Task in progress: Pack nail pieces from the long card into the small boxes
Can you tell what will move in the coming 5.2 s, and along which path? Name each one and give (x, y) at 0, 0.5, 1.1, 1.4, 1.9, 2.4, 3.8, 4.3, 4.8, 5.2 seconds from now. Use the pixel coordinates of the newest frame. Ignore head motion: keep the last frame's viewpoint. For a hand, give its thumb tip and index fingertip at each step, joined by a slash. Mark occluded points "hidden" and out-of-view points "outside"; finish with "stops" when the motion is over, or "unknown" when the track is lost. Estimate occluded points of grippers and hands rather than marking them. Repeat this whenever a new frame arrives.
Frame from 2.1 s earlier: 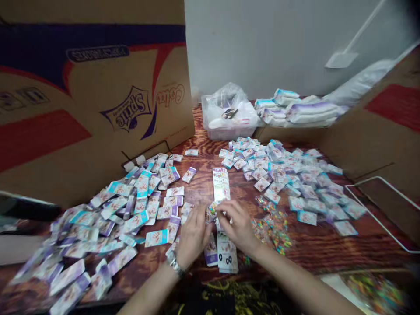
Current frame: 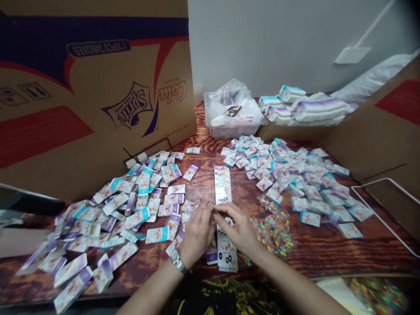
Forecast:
long nail sticker card: (223, 192) (223, 192) (223, 192) (223, 192) (223, 192) (223, 192) (219, 199) (220, 215) (217, 221) (214, 222)
left hand: (210, 221)/(215, 207) (210, 218)/(208, 197) (214, 220)/(212, 200) (216, 220)/(211, 198) (216, 222)/(215, 202) (216, 221)/(213, 200) (218, 223)/(213, 201) (215, 216)/(221, 217) (217, 215)/(218, 212) (216, 224)/(213, 214)
right hand: (218, 215)/(213, 210) (219, 218)/(209, 207) (222, 220)/(219, 205) (222, 217)/(220, 206) (221, 214)/(221, 204) (222, 223)/(219, 207) (226, 210)/(217, 206) (232, 200)/(223, 194) (222, 224)/(213, 220) (220, 230)/(215, 228)

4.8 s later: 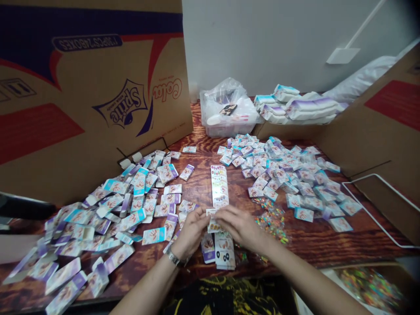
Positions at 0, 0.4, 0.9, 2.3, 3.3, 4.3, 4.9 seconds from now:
small purple and white box: (187, 172) (187, 172) (187, 172) (197, 178) (207, 220) (211, 218) (212, 216)
long nail sticker card: (214, 220) (212, 222) (221, 225) hidden hidden hidden hidden
small clear packet of colorful pieces: hidden hidden (249, 188) (237, 195) (217, 211) (215, 213) hidden
left hand: (214, 215)/(216, 211) (213, 223)/(210, 213) (221, 223)/(221, 218) (200, 180)/(201, 178) (205, 209)/(211, 208) (212, 226)/(214, 207) (210, 225)/(214, 206)
right hand: (219, 223)/(211, 219) (218, 229)/(212, 227) (254, 186)/(253, 190) (244, 197)/(239, 194) (224, 216)/(216, 214) (220, 217)/(217, 210) (219, 218)/(217, 212)

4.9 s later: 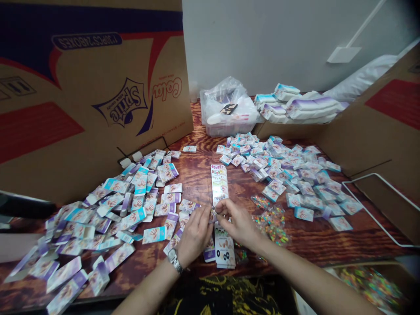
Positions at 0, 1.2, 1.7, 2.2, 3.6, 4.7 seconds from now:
left hand: (210, 224)/(214, 205) (211, 223)/(216, 210) (209, 223)/(214, 208) (211, 223)/(212, 204) (212, 221)/(213, 199) (190, 212)/(190, 201)
right hand: (220, 217)/(217, 212) (223, 213)/(220, 209) (218, 214)/(214, 212) (217, 212)/(212, 210) (216, 220)/(216, 209) (204, 211)/(197, 202)

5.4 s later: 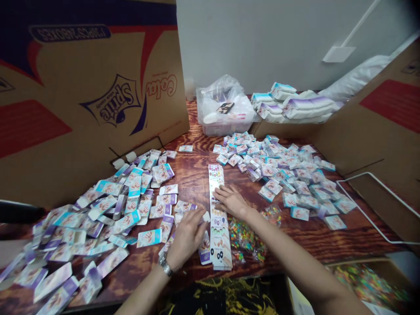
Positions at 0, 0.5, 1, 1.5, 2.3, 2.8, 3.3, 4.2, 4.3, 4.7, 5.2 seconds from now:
small purple and white box: (186, 207) (186, 207) (186, 207) (186, 207) (191, 208) (188, 203) (194, 226) (204, 223) (204, 223) (206, 224) (207, 221)
long nail sticker card: (218, 210) (209, 233) (206, 223) (218, 223) hidden hidden hidden hidden hidden hidden hidden
small clear packet of colorful pieces: hidden hidden hidden hidden (239, 205) (222, 202) (208, 218) (209, 214) (207, 214) hidden hidden
left hand: (207, 223)/(209, 212) (209, 213)/(211, 211) (213, 225)/(215, 218) (211, 227)/(215, 228) (192, 215)/(195, 202) (192, 207)/(192, 202) (195, 207)/(205, 224) (203, 231)/(206, 211) (202, 230)/(207, 209) (206, 229)/(207, 208) (202, 231)/(210, 214)
right hand: (216, 206)/(212, 196) (219, 258)/(212, 261) (216, 224)/(206, 219) (214, 229)/(210, 217) (241, 206)/(241, 206) (223, 203)/(221, 204) (219, 224)/(208, 228) (212, 215)/(212, 211) (211, 216)/(210, 214) (216, 222)/(208, 219) (213, 221)/(209, 218)

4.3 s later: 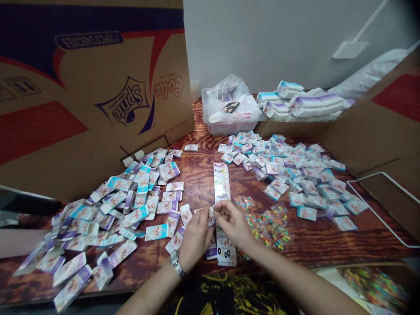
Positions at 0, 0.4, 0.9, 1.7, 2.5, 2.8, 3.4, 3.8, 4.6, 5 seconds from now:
left hand: (208, 226)/(212, 206) (211, 225)/(212, 204) (207, 226)/(215, 210) (206, 223)/(209, 203) (206, 226)/(210, 208) (206, 225)/(209, 206) (207, 224)/(209, 204) (209, 224)/(211, 204) (212, 222)/(207, 201) (203, 220)/(202, 203)
right hand: (216, 212)/(215, 210) (222, 218)/(214, 214) (218, 217)/(214, 213) (218, 215)/(212, 212) (217, 219)/(214, 217) (216, 218)/(210, 215) (220, 221)/(219, 210) (220, 219)/(220, 211) (217, 228)/(213, 213) (263, 186)/(262, 180)

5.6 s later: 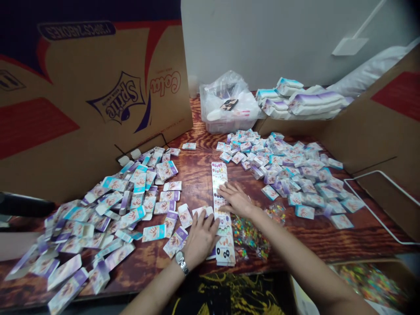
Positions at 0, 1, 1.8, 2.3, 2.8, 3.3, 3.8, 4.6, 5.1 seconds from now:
long nail sticker card: (222, 210) (210, 220) (214, 214) (213, 211) (208, 209) hidden hidden hidden hidden
small clear packet of colorful pieces: hidden hidden hidden hidden hidden (251, 203) (253, 197) (228, 205) (216, 212)
left hand: (218, 235)/(220, 220) (209, 212)/(213, 212) (215, 221)/(216, 213) (208, 217)/(209, 211) (211, 218)/(210, 212) (194, 211)/(194, 204) (206, 219)/(204, 206) (205, 220)/(208, 205) (204, 224)/(207, 209)
right hand: (220, 209)/(216, 192) (215, 225)/(212, 225) (238, 207)/(235, 206) (245, 200)/(248, 201) (246, 200)/(246, 200) (249, 203)/(250, 204) (250, 196)/(250, 197) (227, 209)/(227, 206) (223, 218)/(216, 215)

